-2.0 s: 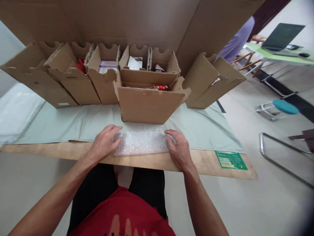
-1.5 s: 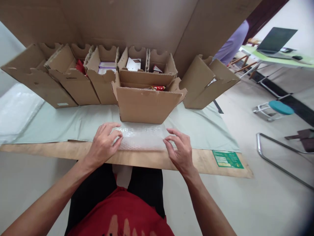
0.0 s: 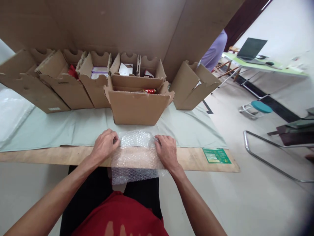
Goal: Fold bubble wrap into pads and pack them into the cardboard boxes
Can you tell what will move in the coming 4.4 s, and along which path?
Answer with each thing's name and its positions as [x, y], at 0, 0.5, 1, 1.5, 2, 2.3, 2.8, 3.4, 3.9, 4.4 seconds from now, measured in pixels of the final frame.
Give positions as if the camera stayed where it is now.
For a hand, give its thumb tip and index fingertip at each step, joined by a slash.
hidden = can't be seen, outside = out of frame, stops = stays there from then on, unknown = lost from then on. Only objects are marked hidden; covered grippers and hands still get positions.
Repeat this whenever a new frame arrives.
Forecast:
clear bubble wrap sheet: [136, 156] [140, 147] [139, 146] [140, 146] [140, 145] [138, 146] [138, 145] [139, 145] [140, 144] [140, 142]
left hand: [117, 140]/[116, 142] [121, 130]/[121, 124] [120, 120]/[119, 118] [128, 135]/[132, 128] [126, 146]/[124, 133] [131, 140]/[129, 128] [117, 168]/[125, 151] [117, 164]/[124, 151] [119, 148]/[119, 150] [118, 143]/[117, 145]
right hand: [157, 141]/[155, 137] [162, 138]/[161, 131] [156, 124]/[153, 122] [151, 133]/[147, 127] [157, 139]/[158, 131] [148, 135]/[149, 126] [170, 171]/[169, 158] [162, 164]/[157, 166] [166, 158]/[167, 148] [162, 145]/[163, 138]

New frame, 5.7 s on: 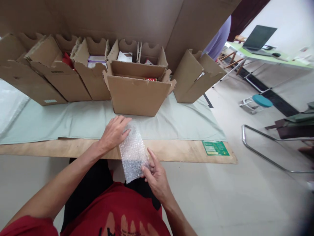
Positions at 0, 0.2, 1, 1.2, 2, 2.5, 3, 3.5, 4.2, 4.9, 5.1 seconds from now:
clear bubble wrap sheet: [133, 152] [133, 151] [127, 135] [127, 135] [126, 137] [128, 135] [126, 137] [127, 136] [126, 136] [128, 149] [134, 153]
left hand: [127, 128]/[131, 120] [117, 151]/[130, 148] [120, 142]/[121, 135] [119, 142]/[119, 132] [121, 152]/[123, 142] [119, 149]/[123, 143] [116, 147]/[120, 142] [117, 135]/[117, 136] [117, 135]/[117, 128] [128, 150]/[132, 141] [131, 156]/[136, 137]
right hand: [142, 166]/[146, 149] [145, 164]/[146, 150] [140, 140]/[142, 128] [138, 142]/[140, 129] [136, 147]/[131, 147] [141, 143]/[139, 135] [138, 144]/[132, 142] [136, 134]/[134, 132] [133, 135]/[132, 131] [134, 147]/[134, 138] [134, 149]/[136, 148]

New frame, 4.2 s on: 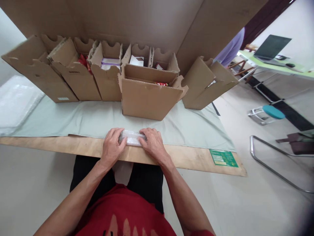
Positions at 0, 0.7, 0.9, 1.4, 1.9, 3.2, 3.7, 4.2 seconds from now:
clear bubble wrap sheet: [132, 138] [136, 152] [141, 157] [170, 137] [187, 121] [160, 102] [156, 116] [152, 131]
cardboard box with red snack packets: [149, 94] [149, 94] [149, 94] [149, 94] [153, 93] [150, 97] [151, 96] [153, 112]
left hand: [124, 137]/[125, 130] [136, 153]/[140, 144] [138, 160]/[144, 141] [132, 123]/[138, 118] [130, 90]/[131, 77] [124, 103]/[130, 100] [126, 102]/[116, 87] [129, 120]/[126, 114]
right hand: [140, 138]/[139, 135] [142, 151]/[142, 142] [143, 153]/[143, 152] [177, 131]/[177, 134] [195, 119]/[194, 123] [158, 98]/[161, 100] [188, 107]/[191, 100] [170, 127]/[170, 125]

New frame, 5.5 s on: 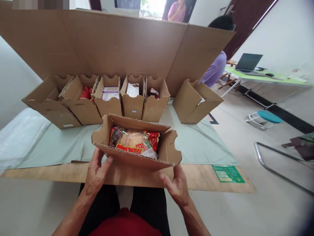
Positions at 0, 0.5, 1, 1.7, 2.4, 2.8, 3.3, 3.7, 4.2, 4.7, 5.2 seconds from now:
cardboard box with red snack packets: [135, 146] [136, 145] [193, 140] [182, 107] [179, 104] stops
clear bubble wrap sheet: hidden hidden hidden hidden hidden hidden [11, 134] [32, 132] [139, 137] [146, 147] [144, 147]
left hand: [110, 156]/[105, 143] [120, 158]/[110, 146] [165, 146]/[160, 129] [160, 151]/[161, 138] [161, 150]/[162, 138] [96, 153]/[99, 146] [18, 151]/[24, 149] [49, 144]/[54, 146] [134, 150]/[132, 151] [124, 158]/[121, 160] [130, 151]/[129, 150]
right hand: [158, 172]/[166, 152] [158, 173]/[167, 137] [194, 158]/[224, 148] [173, 118]/[197, 113] [165, 136]/[166, 133] [163, 135]/[166, 132] [162, 135]/[165, 132] [163, 136]/[165, 133] [158, 141]/[156, 137] [161, 141]/[159, 139] [158, 145]/[156, 137]

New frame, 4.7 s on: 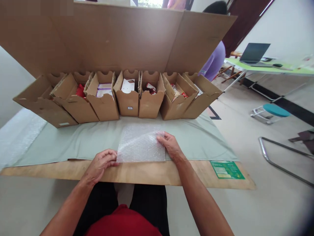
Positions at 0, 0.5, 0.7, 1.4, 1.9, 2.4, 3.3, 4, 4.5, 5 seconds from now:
clear bubble wrap sheet: [141, 144] [140, 144] [141, 144] [140, 146] [139, 146] [139, 145] [139, 146] [140, 148] [140, 156] [140, 153]
left hand: [118, 154]/[116, 157] [124, 147]/[124, 146] [128, 148]/[127, 147] [114, 148]/[115, 145] [108, 161]/[110, 155] [111, 148]/[112, 146] [123, 132]/[128, 123] [119, 141]/[114, 129] [119, 162]/[125, 153] [122, 154]/[123, 151]
right hand: [157, 136]/[156, 136] [154, 141]/[152, 133] [155, 142]/[152, 133] [156, 140]/[153, 137] [156, 141]/[153, 139] [156, 141]/[153, 141] [155, 143]/[153, 144] [156, 141]/[153, 139] [156, 148]/[151, 142] [156, 148]/[152, 142]

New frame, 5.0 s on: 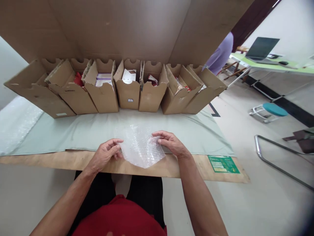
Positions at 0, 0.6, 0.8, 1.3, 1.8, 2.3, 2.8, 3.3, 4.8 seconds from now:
clear bubble wrap sheet: [140, 146] [138, 141] [137, 139] [136, 133] stops
left hand: [122, 145]/[123, 143] [115, 144]/[114, 147] [118, 146]/[117, 144] [118, 142]/[115, 147] [117, 143]/[114, 149] [118, 143]/[115, 148] [118, 145]/[116, 150] [119, 144]/[115, 149] [119, 145]/[118, 141]
right hand: [157, 141]/[152, 135] [155, 140]/[152, 138] [154, 137]/[153, 140] [153, 134]/[158, 141] [153, 133]/[158, 140] [153, 133]/[158, 139] [152, 134]/[158, 139] [152, 134]/[158, 138] [156, 132]/[158, 137]

